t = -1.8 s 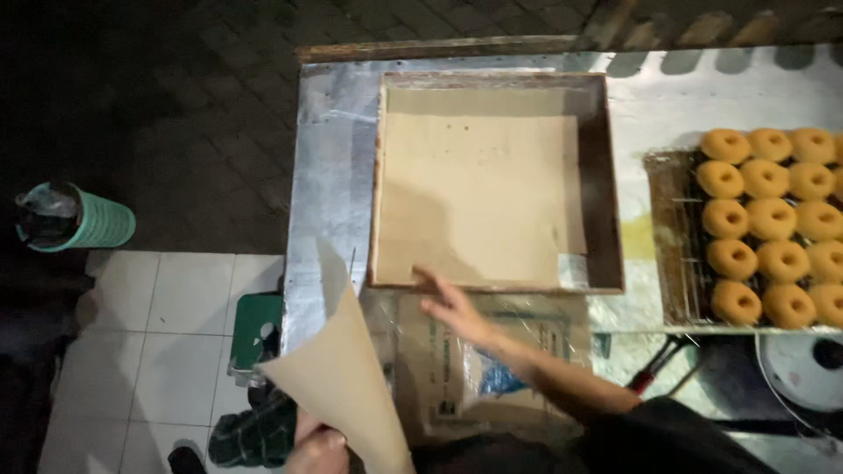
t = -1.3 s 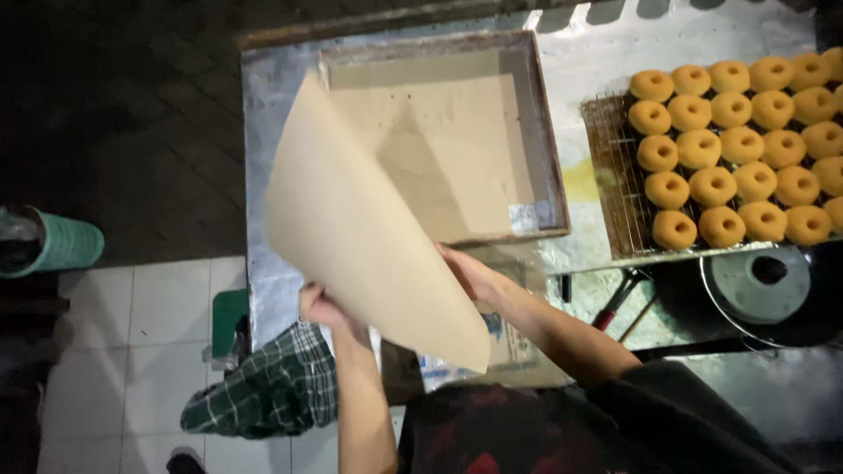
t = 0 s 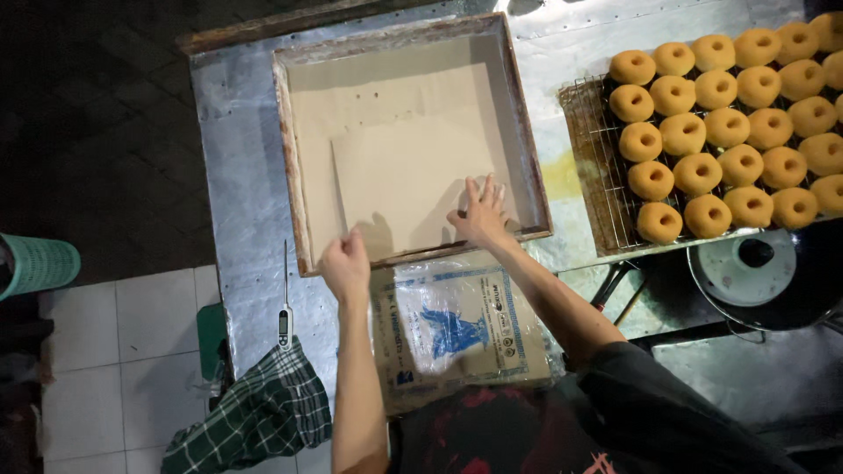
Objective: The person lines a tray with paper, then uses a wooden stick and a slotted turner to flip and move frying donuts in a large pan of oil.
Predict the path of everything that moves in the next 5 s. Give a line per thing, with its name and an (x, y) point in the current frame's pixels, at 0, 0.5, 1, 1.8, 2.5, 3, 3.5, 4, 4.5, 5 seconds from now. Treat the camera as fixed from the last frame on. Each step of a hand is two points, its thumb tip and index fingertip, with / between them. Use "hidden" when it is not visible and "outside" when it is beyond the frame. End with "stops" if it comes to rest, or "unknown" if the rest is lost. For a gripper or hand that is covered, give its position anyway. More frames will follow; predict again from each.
long wooden stick: (631, 302) (631, 302) (631, 302) (631, 302) (631, 302) (631, 302) (631, 302) (640, 321) outside outside
black slotted turner with red handle: (607, 288) (607, 288) (607, 288) (607, 288) (607, 288) (607, 288) (607, 288) (612, 285) (605, 308) (697, 394)
left hand: (359, 237)/(362, 251) (377, 242)/(340, 218) (369, 146)/(332, 129) (370, 162)/(328, 151) (497, 250)/(478, 198) (571, 352)/(585, 362) (607, 381)/(603, 369) (608, 324)/(588, 293) (593, 345)/(583, 346) (648, 425)/(637, 427)
right hand: (448, 223)/(471, 187) (449, 202)/(473, 170) (429, 104)/(451, 76) (435, 149)/(460, 114) (474, 211)/(482, 189) (605, 345)/(611, 327) (617, 339)/(630, 343) (624, 349)/(620, 354) outside outside

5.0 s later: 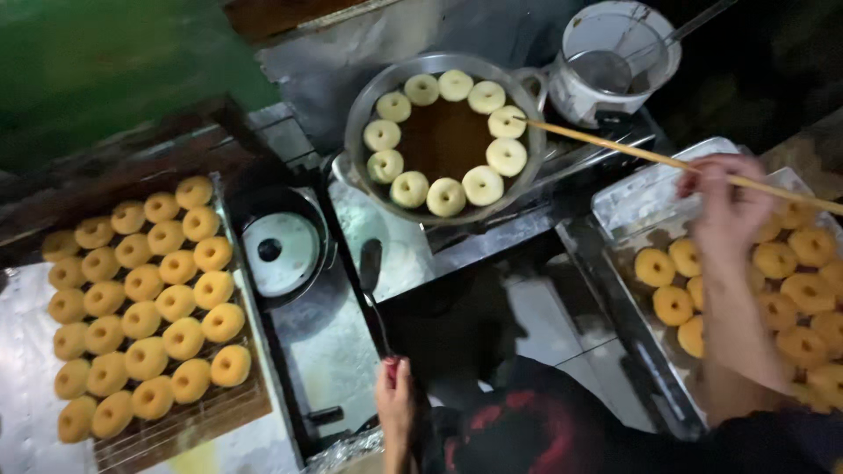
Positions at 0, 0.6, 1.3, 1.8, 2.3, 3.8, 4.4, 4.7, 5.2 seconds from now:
long wooden stick: (678, 163) (561, 24) (435, 86) (430, 78) (455, 70) (523, 41) (558, 78) (519, 153) (524, 140)
black slotted turner with red handle: (378, 313) (384, 228) (345, 217) (332, 227) (340, 217) (349, 213) (368, 216) (363, 218) (359, 219)
left hand: (404, 370)/(410, 374) (403, 290)/(400, 286) (360, 273)/(360, 270) (352, 281)/(350, 276) (355, 271)/(354, 268) (360, 269)/(361, 265) (375, 274)/(374, 269) stops
right hand: (717, 169)/(715, 176) (552, 19)/(553, 31) (428, 103)/(446, 109) (422, 89)/(445, 91) (443, 81)/(465, 84) (504, 64)/(513, 63) (530, 92)/(533, 94) (505, 149)/(497, 150) (506, 132)/(502, 131)

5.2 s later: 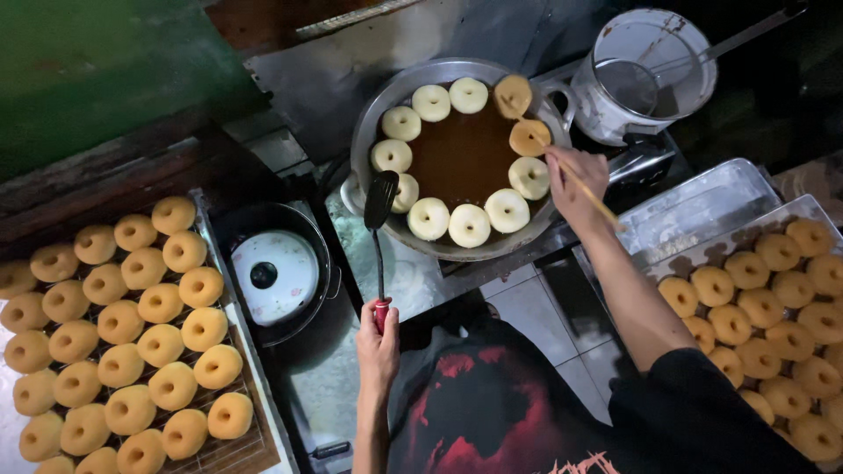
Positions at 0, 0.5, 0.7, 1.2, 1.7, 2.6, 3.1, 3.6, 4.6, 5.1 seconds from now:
long wooden stick: (569, 172) (528, 164) (512, 170) (514, 172) (511, 159) (525, 159) (551, 167) (567, 140) (534, 96) (475, 95)
black slotted turner with red handle: (378, 253) (373, 251) (370, 254) (374, 251) (384, 247) (383, 234) (382, 239) (389, 252) (408, 275) (389, 277)
frying ring donut: (512, 96) (504, 112) stops
frying ring donut: (431, 103) (431, 103) (431, 103) (431, 103) (427, 94) (457, 127) stops
frying ring donut: (391, 157) (391, 157) (391, 157) (391, 157) (391, 157) (379, 148) (420, 133) stops
frying ring donut: (403, 192) (403, 192) (403, 192) (403, 192) (403, 192) (403, 192) (400, 193) (410, 173) stops
left hand: (394, 319)/(391, 311) (390, 317)/(388, 311) (389, 318)/(387, 311) (392, 317)/(389, 310) (406, 310)/(403, 304) (415, 295)/(409, 287) (410, 297)/(403, 291) (429, 308)/(421, 303) (453, 329)/(443, 325) (431, 335)/(422, 330)
right hand: (550, 163)/(544, 161) (513, 160)/(511, 160) (498, 167)/(493, 165) (503, 170)/(499, 167) (496, 157)/(490, 153) (519, 161)/(507, 164) (539, 163)/(533, 174) (553, 146)/(546, 156) (535, 80)/(534, 98) (465, 84)/(471, 100)

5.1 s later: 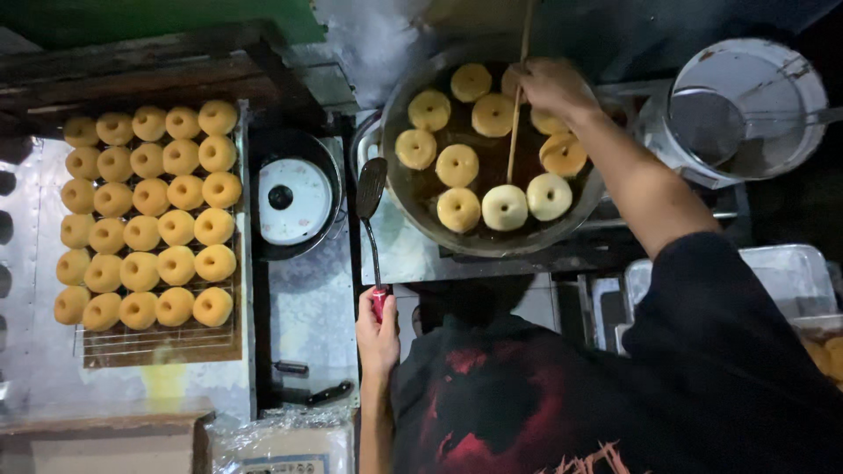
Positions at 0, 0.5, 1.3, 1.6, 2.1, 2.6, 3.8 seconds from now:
long wooden stick: (520, 86) (538, 91) (532, 89) (564, 89) (672, 102) (654, 138) (643, 158)
black slotted turner with red handle: (373, 240) (371, 236) (412, 233) (412, 228) (449, 241) (404, 227) (406, 196)
frying ring donut: (493, 115) (493, 115) (493, 115) (493, 115) (493, 115) (493, 115) (502, 133)
frying ring donut: (458, 209) (458, 209) (458, 209) (458, 209) (458, 209) (433, 195) (475, 232)
frying ring donut: (504, 207) (488, 239) (480, 211) (480, 211) (479, 206) (518, 240) (518, 240)
frying ring donut: (548, 196) (548, 196) (549, 201) (562, 222) (556, 215) (566, 214) (566, 214)
left hand: (390, 306)/(386, 298) (373, 296)/(371, 294) (424, 300)/(420, 293) (423, 293)/(420, 287) (443, 301)/(437, 295) (405, 288)/(401, 284) (405, 247)/(400, 246)
right hand: (512, 71)/(516, 89) (537, 45)/(539, 79) (516, 72)/(514, 74) (559, 46)/(556, 63) (647, 113)/(628, 135) (618, 138)/(599, 150) (616, 153)/(600, 158)

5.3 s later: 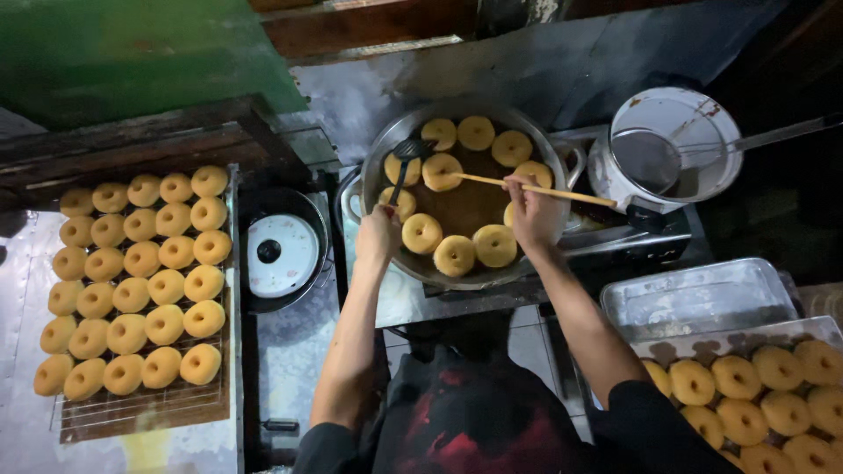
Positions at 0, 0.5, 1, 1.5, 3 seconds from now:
long wooden stick: (533, 188) (499, 177) (497, 186) (486, 186) (582, 203)
black slotted turner with red handle: (398, 187) (370, 210) (377, 220) (379, 226) (370, 250)
frying ring donut: (441, 172) (423, 164) (418, 157) (409, 150) (417, 148)
frying ring donut: (402, 167) (396, 183) (395, 182) stops
left hand: (396, 224)/(390, 227) (368, 249)/(368, 256) (372, 263)/(370, 268) (376, 272)/(373, 278) (384, 303)/(379, 299)
right hand: (511, 189)/(506, 191) (480, 176)/(476, 177) (479, 185)/(475, 181) (477, 187)/(471, 183) (570, 200)/(563, 192)

